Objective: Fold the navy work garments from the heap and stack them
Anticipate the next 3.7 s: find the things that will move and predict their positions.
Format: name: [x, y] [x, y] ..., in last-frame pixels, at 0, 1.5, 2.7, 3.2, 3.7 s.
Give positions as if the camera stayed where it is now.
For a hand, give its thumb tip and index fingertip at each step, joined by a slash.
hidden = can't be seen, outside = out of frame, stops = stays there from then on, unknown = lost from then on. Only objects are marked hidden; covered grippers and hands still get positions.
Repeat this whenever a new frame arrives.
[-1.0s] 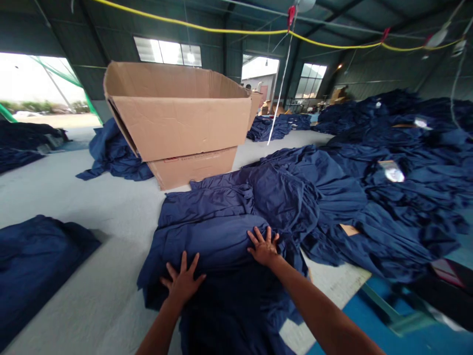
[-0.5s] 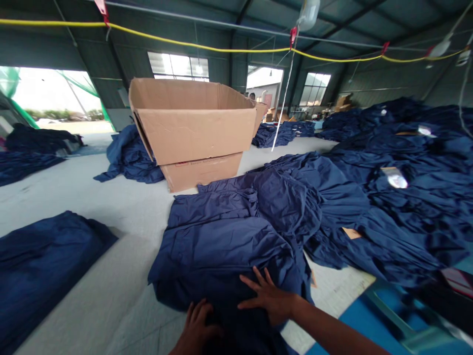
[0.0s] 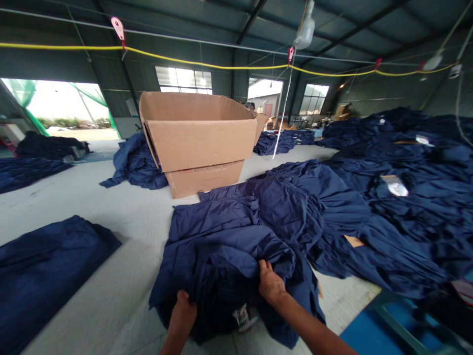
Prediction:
left hand: [191, 302]/[193, 290] [204, 294]/[200, 277] [184, 315]/[197, 309] [179, 312]/[190, 292] [208, 285]/[218, 276]
right hand: [264, 281]/[257, 264] [276, 263]/[265, 256] [287, 282]/[274, 271] [286, 277]/[276, 265] [254, 264]/[244, 261]

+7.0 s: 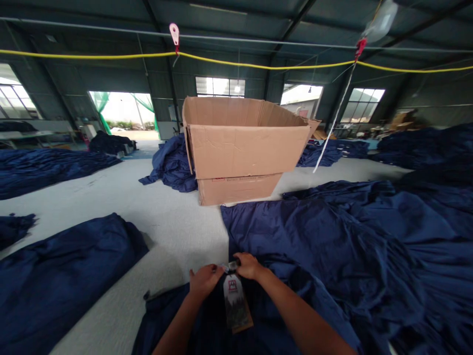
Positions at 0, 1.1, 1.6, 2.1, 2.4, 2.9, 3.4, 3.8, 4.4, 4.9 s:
navy work garment with hang tag: [225, 314] [223, 319] [219, 318] [228, 323] [228, 327] [229, 333] [229, 342] outside outside outside
left hand: [219, 271]/[220, 272] [206, 288]/[213, 275] [206, 299]/[208, 281] [206, 296]/[207, 279] [202, 299]/[202, 281] [180, 331]/[179, 307] unknown
right hand: [238, 271]/[231, 258] [241, 277]/[237, 272] [223, 264]/[222, 266] [233, 278]/[225, 279] [237, 298]/[222, 284] [266, 283]/[258, 266] [274, 288]/[259, 271] [242, 278]/[230, 270] [90, 236]/[83, 236] [40, 254]/[39, 241]

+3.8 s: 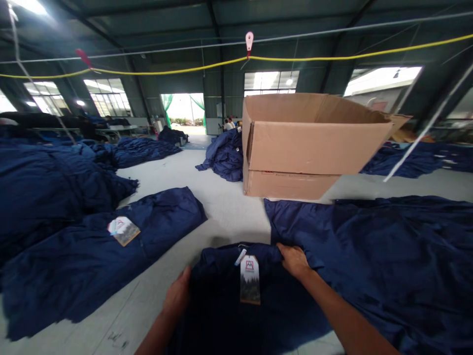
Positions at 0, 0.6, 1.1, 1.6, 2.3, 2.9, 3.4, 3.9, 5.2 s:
navy work garment with hang tag: [244, 301] [41, 237] [65, 226] [96, 223] [83, 237] [98, 225] [80, 219] [91, 222] [151, 228]
navy work garment: [325, 242] [325, 242] [325, 242] [325, 242] [325, 242] [325, 242] [325, 242] [325, 242] [312, 265]
left hand: [185, 286]/[193, 272] [37, 251]/[35, 249] [103, 243]/[100, 230] [92, 241]/[89, 231] [90, 300]/[108, 260] [97, 284]/[118, 251] [88, 246]/[87, 236] [92, 249]/[87, 239] [303, 269]/[313, 269]
right hand: [287, 260]/[276, 251] [186, 195]/[181, 194] [158, 200]/[156, 193] [165, 209]/[169, 201] [176, 245]/[162, 227] [190, 224]/[175, 220] [178, 212]/[175, 203] [177, 210]/[179, 203] [356, 325]/[348, 292]

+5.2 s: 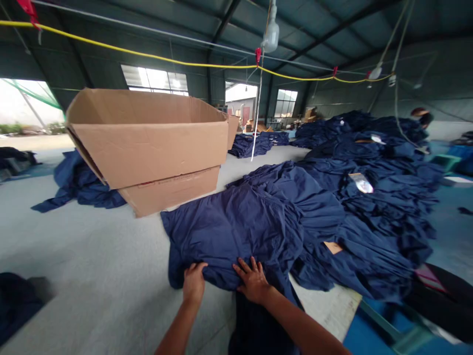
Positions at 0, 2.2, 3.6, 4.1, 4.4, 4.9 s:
navy work garment: [229, 247] [153, 319] [118, 339] [147, 318] [135, 332] [128, 328]
left hand: [198, 273]/[208, 265] [95, 312]/[102, 290] outside [113, 331]/[139, 295] [77, 338]/[89, 325] outside/[107, 342]
right hand: [239, 291]/[234, 266] [156, 308]/[144, 289] [179, 259]/[181, 253] [191, 262]/[204, 249] [204, 259]/[207, 252] [197, 259]/[204, 241]

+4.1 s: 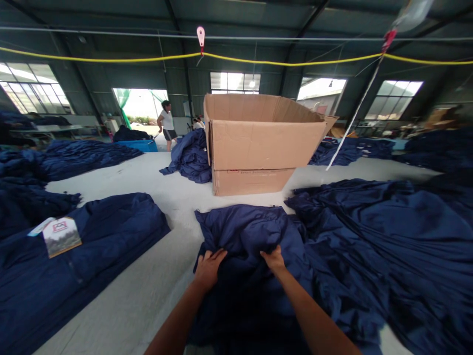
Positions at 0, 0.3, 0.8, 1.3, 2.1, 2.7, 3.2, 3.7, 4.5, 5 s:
navy work garment: [248, 271] [241, 277] [235, 274] [238, 271] [252, 274] [261, 268] [274, 268] [259, 268] stops
left hand: [213, 267]/[226, 252] [193, 259]/[196, 255] [196, 318]/[202, 272] [212, 281]/[218, 272] [240, 289]/[242, 265] [322, 298]/[314, 274] [278, 247]/[279, 247] unknown
right hand: [262, 247]/[272, 242] [274, 251]/[275, 245] [266, 247]/[273, 234] [258, 253]/[248, 246] [275, 271]/[274, 256] [328, 277]/[320, 267] [315, 273]/[306, 259] [272, 278]/[272, 255] [257, 281]/[262, 249] [269, 246]/[259, 250]

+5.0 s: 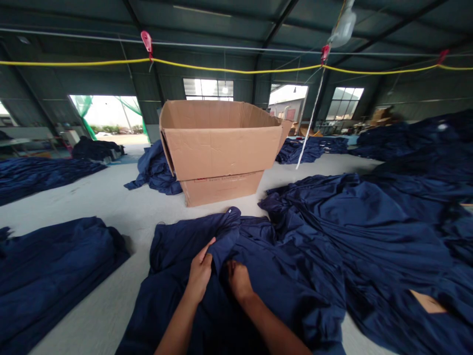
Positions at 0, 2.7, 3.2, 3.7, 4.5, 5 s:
navy work garment: [225, 284] [229, 296] [232, 294] [228, 293] [236, 294] [235, 294]
left hand: [213, 252]/[214, 240] outside [200, 291]/[200, 264] [208, 255]/[206, 252] [214, 219]/[211, 211] [184, 250]/[178, 243]
right hand: [236, 258]/[227, 264] [289, 256]/[276, 239] [311, 284]/[300, 259] [222, 313]/[220, 286] [284, 338]/[283, 317] [289, 268]/[283, 261]

